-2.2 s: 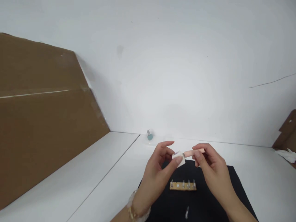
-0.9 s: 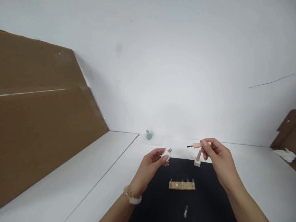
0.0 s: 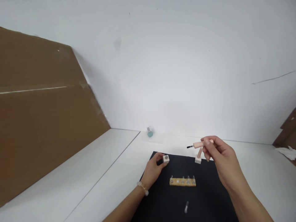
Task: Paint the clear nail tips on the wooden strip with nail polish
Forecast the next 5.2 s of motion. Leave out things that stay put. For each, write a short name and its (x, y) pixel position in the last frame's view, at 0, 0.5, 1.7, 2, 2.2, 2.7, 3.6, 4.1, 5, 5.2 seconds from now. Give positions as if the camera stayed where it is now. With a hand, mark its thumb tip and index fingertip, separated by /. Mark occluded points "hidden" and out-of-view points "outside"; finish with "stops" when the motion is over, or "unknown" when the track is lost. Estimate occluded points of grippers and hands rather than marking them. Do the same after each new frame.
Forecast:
pink polish cap with brush: (201, 144) (202, 143) (199, 157) (191, 161) (191, 162) (193, 156) (191, 157) (194, 155) (193, 160) (194, 155)
clear nail tip on small stand: (186, 207) (186, 207) (180, 167) (179, 169) (180, 169) (183, 172) (183, 174) (183, 174) (181, 171) (182, 172)
left hand: (166, 161)/(165, 158) (165, 192)/(165, 199) (182, 170)/(184, 170) (179, 171)/(187, 171) (179, 171)/(186, 172) (183, 174)/(190, 177) (183, 175)/(189, 179) (183, 176)/(188, 181) (188, 175)/(186, 181) (188, 176)/(187, 181)
right hand: (204, 138)/(201, 143) (206, 136)/(202, 142) (198, 145)/(198, 158) (191, 153)/(192, 164) (189, 153)/(191, 165) (192, 150)/(192, 157) (190, 153)/(191, 161) (192, 149)/(193, 158) (189, 152)/(192, 161) (190, 149)/(193, 158)

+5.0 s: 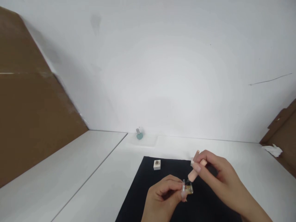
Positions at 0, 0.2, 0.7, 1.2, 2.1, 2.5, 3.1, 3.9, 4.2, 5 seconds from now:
pink polish cap with brush: (197, 171) (196, 164) (197, 165) (193, 171) (194, 172) (194, 174) (198, 164) (196, 173) (194, 169) (208, 154)
clear nail tip on small stand: (184, 187) (184, 188) (179, 182) (178, 181) (181, 183) (182, 185) (186, 189) (186, 188) (185, 187) (195, 212)
left hand: (190, 189)/(187, 196) (190, 190)/(188, 195) (186, 181)/(183, 186) (179, 181)/(181, 185) (183, 184)/(184, 193) (185, 186)/(187, 193) (185, 187)/(190, 195) (183, 187)/(192, 191) (182, 186)/(190, 193) (191, 213)/(193, 214)
right hand: (191, 161)/(194, 172) (192, 157)/(195, 167) (194, 153)/(197, 164) (188, 162)/(194, 172) (189, 164)/(194, 175) (189, 165)/(197, 176) (193, 157)/(196, 168) (190, 166)/(199, 179) (189, 165)/(196, 176) (208, 148)/(210, 158)

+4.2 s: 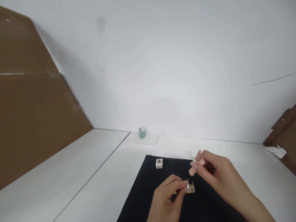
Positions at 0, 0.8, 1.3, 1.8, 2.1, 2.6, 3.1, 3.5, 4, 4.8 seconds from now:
white square nail polish bottle: (159, 163) (159, 163) (159, 163) (159, 163) (160, 164) (169, 159) (177, 164) (177, 166) (179, 173) (175, 173)
pink polish cap with brush: (197, 168) (211, 153) (217, 156) (225, 155) (220, 158) (206, 165) (199, 169) (197, 170) (197, 163) (194, 169)
clear nail tip on small stand: (187, 185) (197, 211) outside outside stops
left hand: (184, 185)/(192, 192) (193, 212)/(195, 212) outside (168, 213)/(168, 211) (160, 165)/(158, 157) (169, 162)/(168, 154) (174, 167)/(175, 157) (173, 170)/(180, 160) (180, 166)/(174, 147) (178, 157)/(173, 173)
right hand: (192, 164)/(198, 175) (210, 147)/(212, 158) (218, 151)/(217, 158) (225, 150)/(222, 156) (223, 155)/(218, 160) (208, 168)/(204, 167) (200, 173)/(196, 171) (199, 173)/(194, 171) (197, 162)/(194, 162) (196, 169)/(193, 174)

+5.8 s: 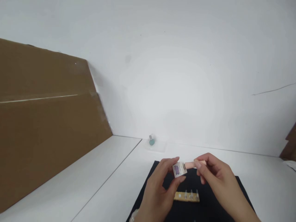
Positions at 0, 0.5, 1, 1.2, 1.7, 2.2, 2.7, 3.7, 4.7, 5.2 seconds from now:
white square nail polish bottle: (179, 169) (180, 169) (179, 170) (178, 171) (179, 171) (179, 172) (167, 171) (176, 173) (164, 169) (161, 170)
pink polish cap with brush: (195, 165) (193, 166) (192, 164) (193, 168) (193, 167) (196, 164) (204, 160) (193, 169) (212, 153) (209, 155)
left hand: (178, 174)/(180, 161) (181, 173)/(182, 165) (180, 174)/(181, 167) (179, 175)/(184, 167) (179, 175)/(183, 168) (180, 175)/(181, 168) (166, 174)/(166, 167) (172, 179)/(174, 169) (163, 173)/(164, 167) (158, 173)/(159, 165)
right hand: (194, 160)/(193, 167) (194, 167)/(189, 170) (193, 163)/(191, 164) (191, 164)/(192, 172) (191, 164)/(192, 172) (194, 159)/(194, 167) (204, 155)/(203, 159) (194, 167)/(191, 170) (213, 153)/(212, 154) (210, 153)/(208, 157)

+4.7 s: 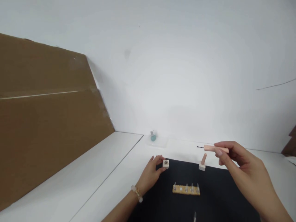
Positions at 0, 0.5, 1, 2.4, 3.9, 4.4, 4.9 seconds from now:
pink polish cap with brush: (214, 149) (211, 150) (214, 150) (194, 165) (198, 159) (197, 161) (197, 161)
clear nail tip on small stand: (195, 217) (195, 217) (195, 217) (179, 169) (182, 174) (184, 175) (185, 175)
right hand: (216, 149)/(214, 149) (213, 148)/(210, 152) (216, 149)/(213, 151) (197, 163)/(196, 169) (199, 160)/(195, 165) stops

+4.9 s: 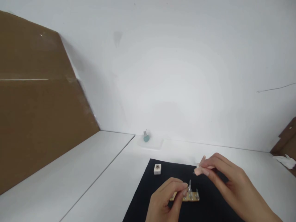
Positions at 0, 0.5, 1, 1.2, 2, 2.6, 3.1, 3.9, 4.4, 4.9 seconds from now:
pink polish cap with brush: (202, 170) (203, 168) (198, 173) (201, 169) (202, 169) (203, 172) (201, 178) (202, 172) (202, 179) (203, 179)
left hand: (183, 188)/(190, 193) (184, 188)/(189, 194) (189, 187)/(184, 190) (191, 189)/(184, 193) (186, 191)/(189, 198) (189, 187)/(185, 192) (191, 187)/(184, 192) (188, 189)/(185, 193) (186, 193)/(188, 197) (188, 194)/(190, 200)
right hand: (203, 169)/(200, 176) (204, 167)/(201, 172) (199, 171)/(198, 179) (202, 169)/(200, 175) (202, 167)/(201, 174) (203, 170)/(202, 175) (200, 173)/(200, 181) (201, 170)/(200, 178) (201, 175)/(202, 183) (201, 173)/(201, 181)

